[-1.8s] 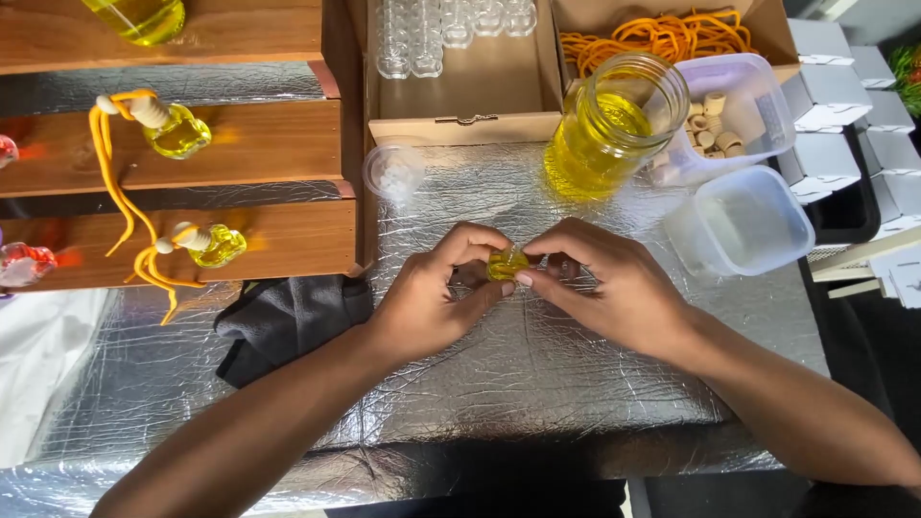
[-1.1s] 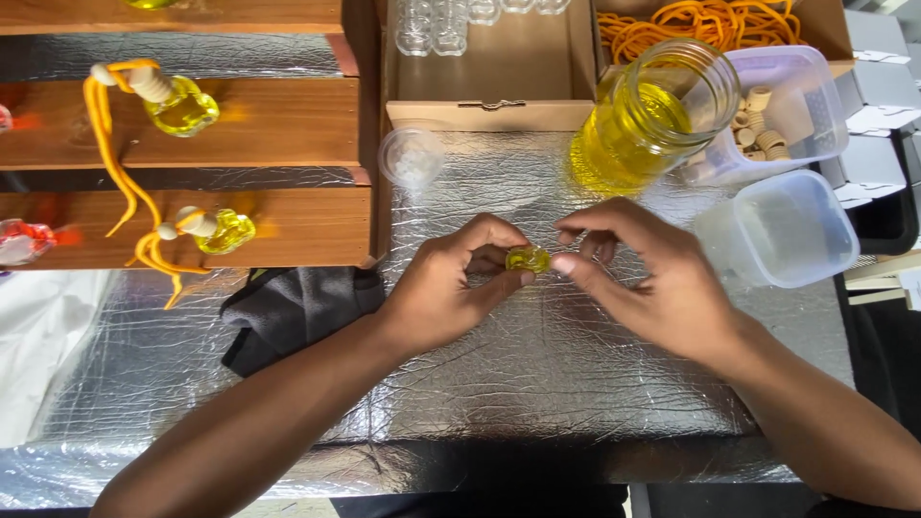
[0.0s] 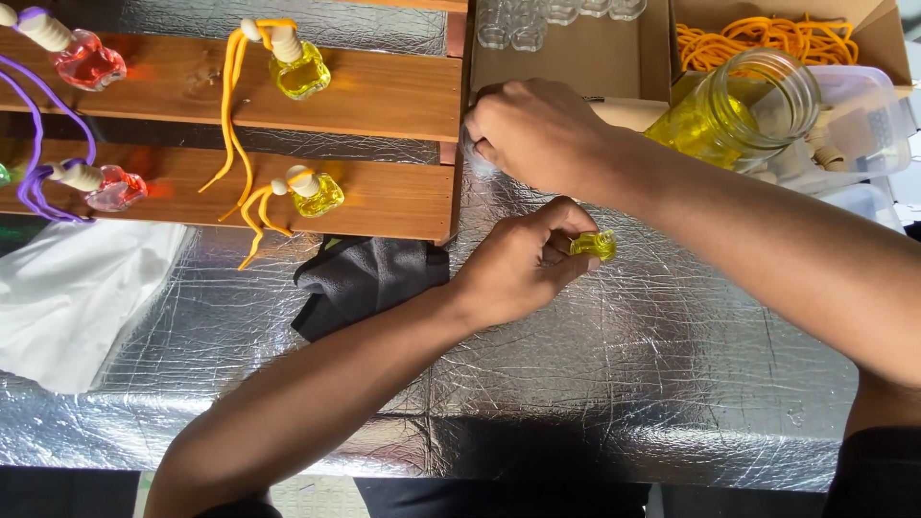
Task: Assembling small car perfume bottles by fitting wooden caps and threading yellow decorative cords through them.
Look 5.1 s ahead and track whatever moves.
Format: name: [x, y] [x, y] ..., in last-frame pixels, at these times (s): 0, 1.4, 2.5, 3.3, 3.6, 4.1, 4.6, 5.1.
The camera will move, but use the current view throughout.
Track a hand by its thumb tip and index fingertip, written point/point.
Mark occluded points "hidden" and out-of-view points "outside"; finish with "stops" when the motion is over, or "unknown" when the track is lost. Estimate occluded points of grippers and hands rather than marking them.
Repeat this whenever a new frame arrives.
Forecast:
small glass bottle of yellow perfume: [593, 246] [594, 245] [605, 247] [601, 249] [600, 255] [602, 251] [612, 250] [615, 254]
tiny clear plastic stopper: hidden hidden [628, 228] hidden hidden hidden [610, 234] [616, 236]
left hand: [595, 265]/[592, 239] [595, 264]/[592, 239] [605, 267]/[604, 244] [608, 269]/[602, 245] [601, 269]/[600, 246] [606, 270]/[600, 249] [625, 265]/[617, 238] [621, 265]/[613, 240]
right hand: [490, 146]/[499, 151] [490, 129]/[487, 130] [647, 237]/[639, 216] [626, 253]/[624, 232] [633, 255]/[622, 241] [612, 265]/[613, 232] [585, 262]/[613, 214] [599, 272]/[617, 221]

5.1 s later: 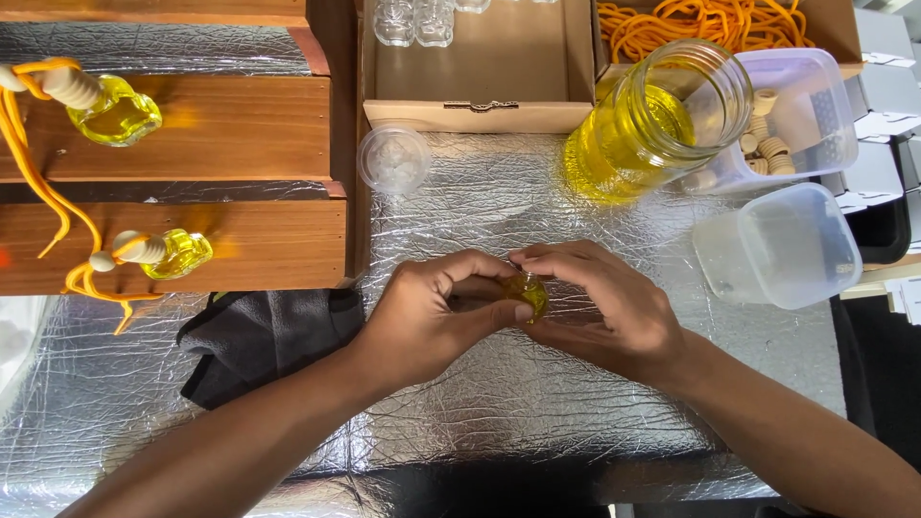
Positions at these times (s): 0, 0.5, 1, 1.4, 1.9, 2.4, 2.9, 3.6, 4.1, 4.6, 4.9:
small glass bottle of yellow perfume: [528, 296] [529, 291] [531, 292] [547, 275] [535, 272] [548, 260] [567, 263] [517, 311] [521, 307] [522, 317] [519, 287]
tiny clear plastic stopper: [528, 276] [525, 269] [530, 269] [557, 245] [545, 243] [558, 230] [580, 231] hidden hidden hidden [511, 258]
dark gray wiping cloth: [266, 341] [266, 341] [266, 341] [266, 341] [299, 338] [440, 361] [448, 376] [446, 366] [454, 366] [450, 374] [465, 367]
left hand: [533, 312]/[527, 279] [533, 309]/[529, 277] [537, 309]/[533, 274] [501, 313]/[485, 316] [336, 366]/[287, 335] [446, 391]/[462, 351] [490, 294]/[461, 286] [472, 256]/[489, 224] [492, 269]/[502, 267] [494, 283]/[509, 283] [491, 260]/[513, 257]
right hand: [515, 315]/[526, 261] [510, 303]/[528, 253] [520, 309]/[533, 258] [533, 300]/[564, 234] [522, 305]/[547, 236] [530, 284]/[568, 224] [559, 287]/[592, 219] [522, 327]/[519, 270] [531, 314]/[522, 282] [540, 322]/[530, 306] [546, 299]/[530, 285]

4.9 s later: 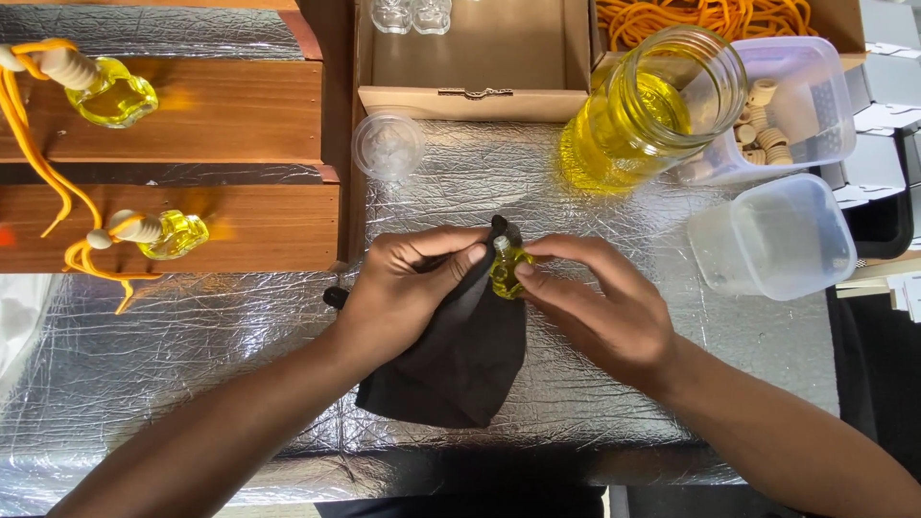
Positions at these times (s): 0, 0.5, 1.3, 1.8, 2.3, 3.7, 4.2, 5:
small glass bottle of yellow perfume: [508, 272] [499, 294] [514, 280] [517, 281] [520, 281] [522, 264] [573, 218] [604, 207]
tiny clear plastic stopper: [501, 243] [497, 266] [508, 251] hidden hidden hidden [589, 189] [623, 178]
dark gray wiping cloth: [453, 350] [451, 357] [455, 360] [449, 372] [450, 366] [450, 361] [470, 352] [546, 305]
left hand: [481, 245]/[502, 243] [493, 259]/[491, 260] [493, 272]/[516, 243] [503, 283]/[519, 276] [505, 277]/[523, 245] [497, 266]/[482, 282] [472, 291]/[470, 277] [571, 356]/[596, 268]
right hand: [535, 285]/[519, 270] [512, 290]/[508, 301] [510, 291]/[515, 291] [508, 306]/[541, 319] [512, 292]/[543, 253] [529, 264]/[523, 228] [577, 234]/[599, 203] [604, 218]/[633, 195]

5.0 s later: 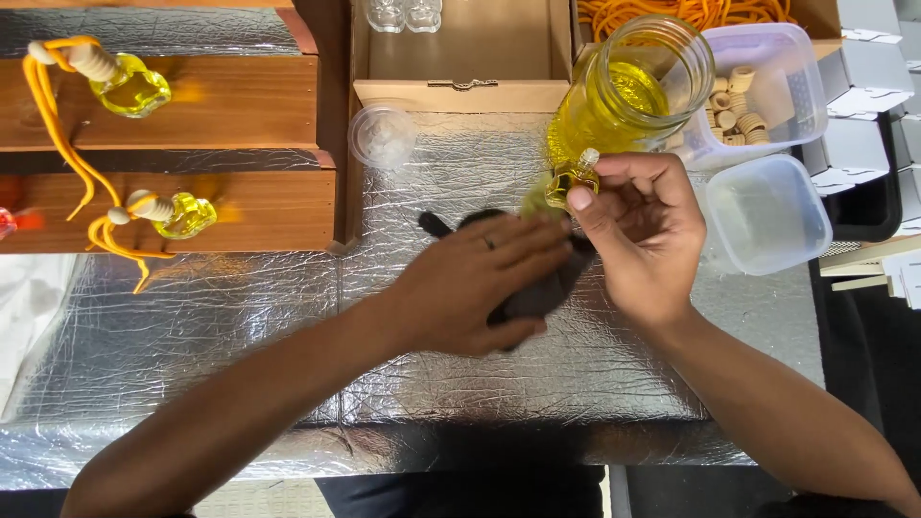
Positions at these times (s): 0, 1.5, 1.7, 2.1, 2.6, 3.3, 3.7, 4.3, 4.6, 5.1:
small glass bottle of yellow perfume: [573, 184] [516, 195] [506, 202] [498, 196] [487, 176] stops
tiny clear plastic stopper: [589, 157] hidden [514, 179] [502, 187] [492, 158] [490, 161] stops
dark gray wiping cloth: [525, 281] [216, 319] stops
left hand: [550, 329]/[573, 247] [495, 198]/[502, 171] [487, 198]/[495, 177] [473, 193]/[484, 172] [462, 178]/[465, 155] [461, 175]/[460, 146] [502, 240]/[514, 235] [524, 293]/[542, 286] [532, 291]/[549, 284] [517, 262]/[537, 243]
right hand: [576, 197]/[603, 175] [537, 203]/[532, 162] [526, 205]/[528, 155] [513, 198]/[508, 168] [521, 189]/[504, 167] [528, 194]/[508, 171] [558, 212]/[537, 198] [700, 133]/[690, 102] [700, 116]/[710, 107] [605, 245]/[608, 211]

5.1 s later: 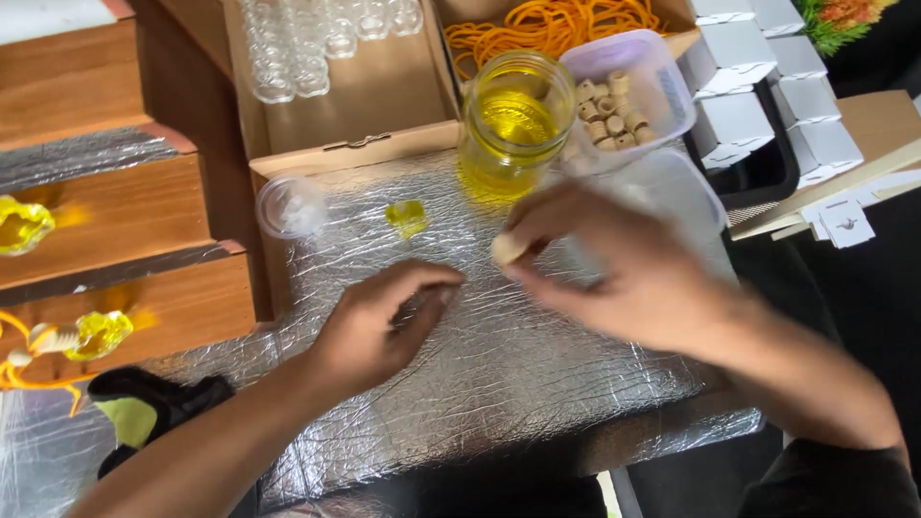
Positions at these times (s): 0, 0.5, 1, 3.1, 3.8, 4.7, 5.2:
small wooden cap: [507, 249] [430, 274] [443, 266] [449, 294] [429, 283] [406, 255] [410, 257]
yellow-orange cord: hidden hidden hidden hidden [460, 382] [444, 383] [435, 394]
left hand: [444, 301]/[458, 281] [423, 277]/[429, 257] [439, 282]/[435, 248] [453, 311]/[450, 283] [436, 298]/[432, 274] [409, 269]/[414, 239] [414, 272]/[415, 243]
right hand: [510, 277]/[504, 246] [438, 289]/[420, 256] [447, 291]/[446, 261] outside [483, 295]/[485, 284] [466, 270]/[464, 259] [450, 256]/[450, 249]

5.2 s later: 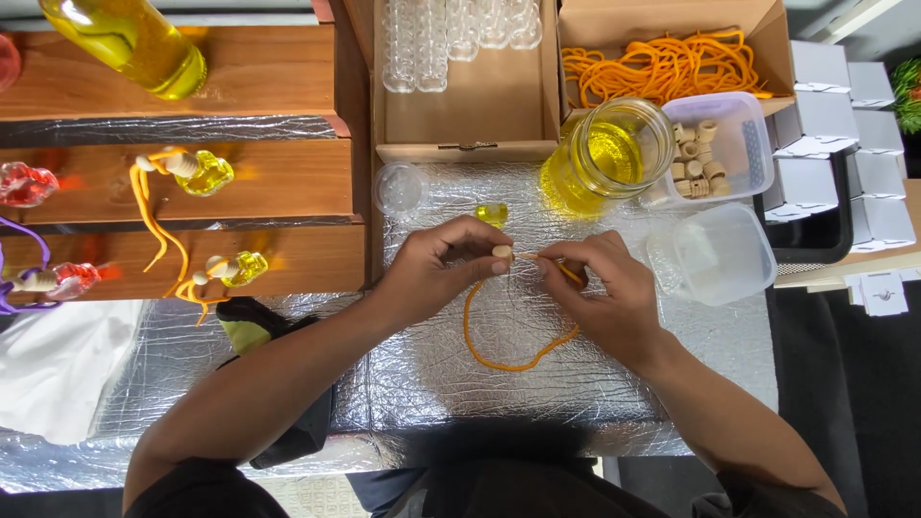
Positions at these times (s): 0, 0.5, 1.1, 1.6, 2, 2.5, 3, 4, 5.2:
small wooden cap: [502, 253] [505, 260] [511, 264] [515, 282] [516, 284] [509, 262] [508, 254] [526, 251] [518, 264]
left hand: [504, 267]/[508, 242] [507, 274]/[511, 249] [508, 278]/[510, 246] [518, 294]/[519, 273] [515, 295]/[519, 274] [508, 271]/[507, 250] [505, 267]/[507, 237] [505, 271]/[510, 253] [492, 259]/[498, 258]
right hand: [539, 261]/[542, 255] [535, 267]/[536, 259] [528, 270]/[524, 262] [524, 272]/[513, 270] [524, 271]/[513, 271] [531, 265]/[514, 254] [519, 277]/[521, 232] [527, 265]/[525, 231] [523, 271]/[521, 249]

